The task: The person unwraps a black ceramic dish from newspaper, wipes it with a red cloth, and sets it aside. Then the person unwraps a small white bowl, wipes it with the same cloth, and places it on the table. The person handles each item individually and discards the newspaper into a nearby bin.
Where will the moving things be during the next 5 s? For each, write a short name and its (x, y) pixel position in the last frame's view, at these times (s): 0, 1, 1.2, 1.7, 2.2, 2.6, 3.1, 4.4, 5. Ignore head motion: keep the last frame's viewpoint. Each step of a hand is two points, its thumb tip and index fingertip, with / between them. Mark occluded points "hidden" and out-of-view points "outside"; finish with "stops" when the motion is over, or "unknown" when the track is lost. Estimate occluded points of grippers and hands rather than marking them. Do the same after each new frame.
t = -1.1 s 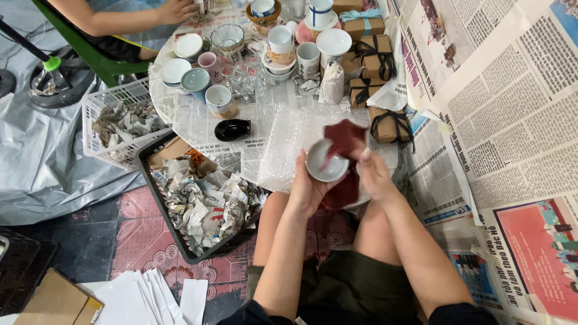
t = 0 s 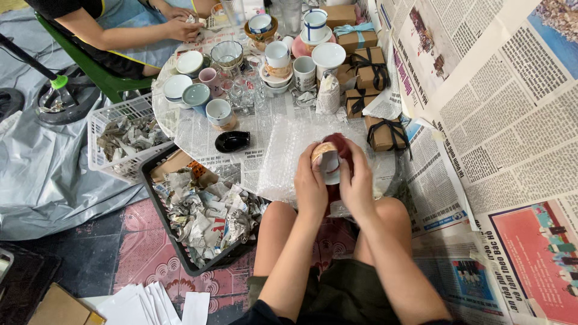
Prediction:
small white bowl with orange patterned exterior: (327, 162) (334, 165) (330, 160) (330, 171) (329, 165) (332, 162) (322, 151) (335, 159) (341, 160)
dark red cloth: (340, 152) (345, 161) (343, 160) (335, 162) (341, 160) (346, 162) (349, 161) (354, 157) (354, 146)
left hand: (316, 157)/(314, 141) (323, 175)/(324, 186) (323, 172)/(333, 185) (318, 170)/(316, 175) (322, 169)/(319, 171) (318, 163)/(317, 175) (312, 163)/(316, 176) (324, 170)/(323, 188) (341, 167)/(327, 146)
right hand: (342, 161)/(346, 141) (349, 160)/(352, 142) (352, 158)/(346, 141) (343, 166)/(338, 146) (341, 159)/(341, 140) (348, 159)/(350, 141) (365, 167)/(341, 153) (371, 154)/(348, 145) (365, 152)/(347, 146)

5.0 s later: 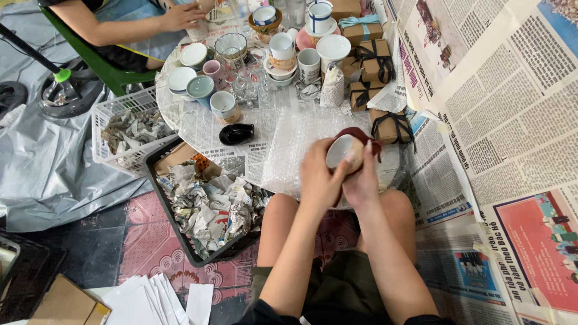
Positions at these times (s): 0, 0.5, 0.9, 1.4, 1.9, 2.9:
small white bowl with orange patterned exterior: (345, 153) (335, 154) (335, 151) (341, 158) (333, 157) (327, 161)
dark red cloth: (358, 140) (352, 146) (349, 154) (349, 153) (345, 155) (331, 154)
left hand: (345, 161)/(331, 139) (325, 148)/(334, 131) (325, 147)/(328, 139) (327, 148)/(337, 140) (312, 149)/(329, 137) (315, 148)/(323, 148)
right hand: (369, 146)/(350, 140) (363, 152)/(361, 134) (349, 154)/(352, 143) (355, 143)/(351, 152) (352, 151)/(351, 137) (335, 151)/(328, 137)

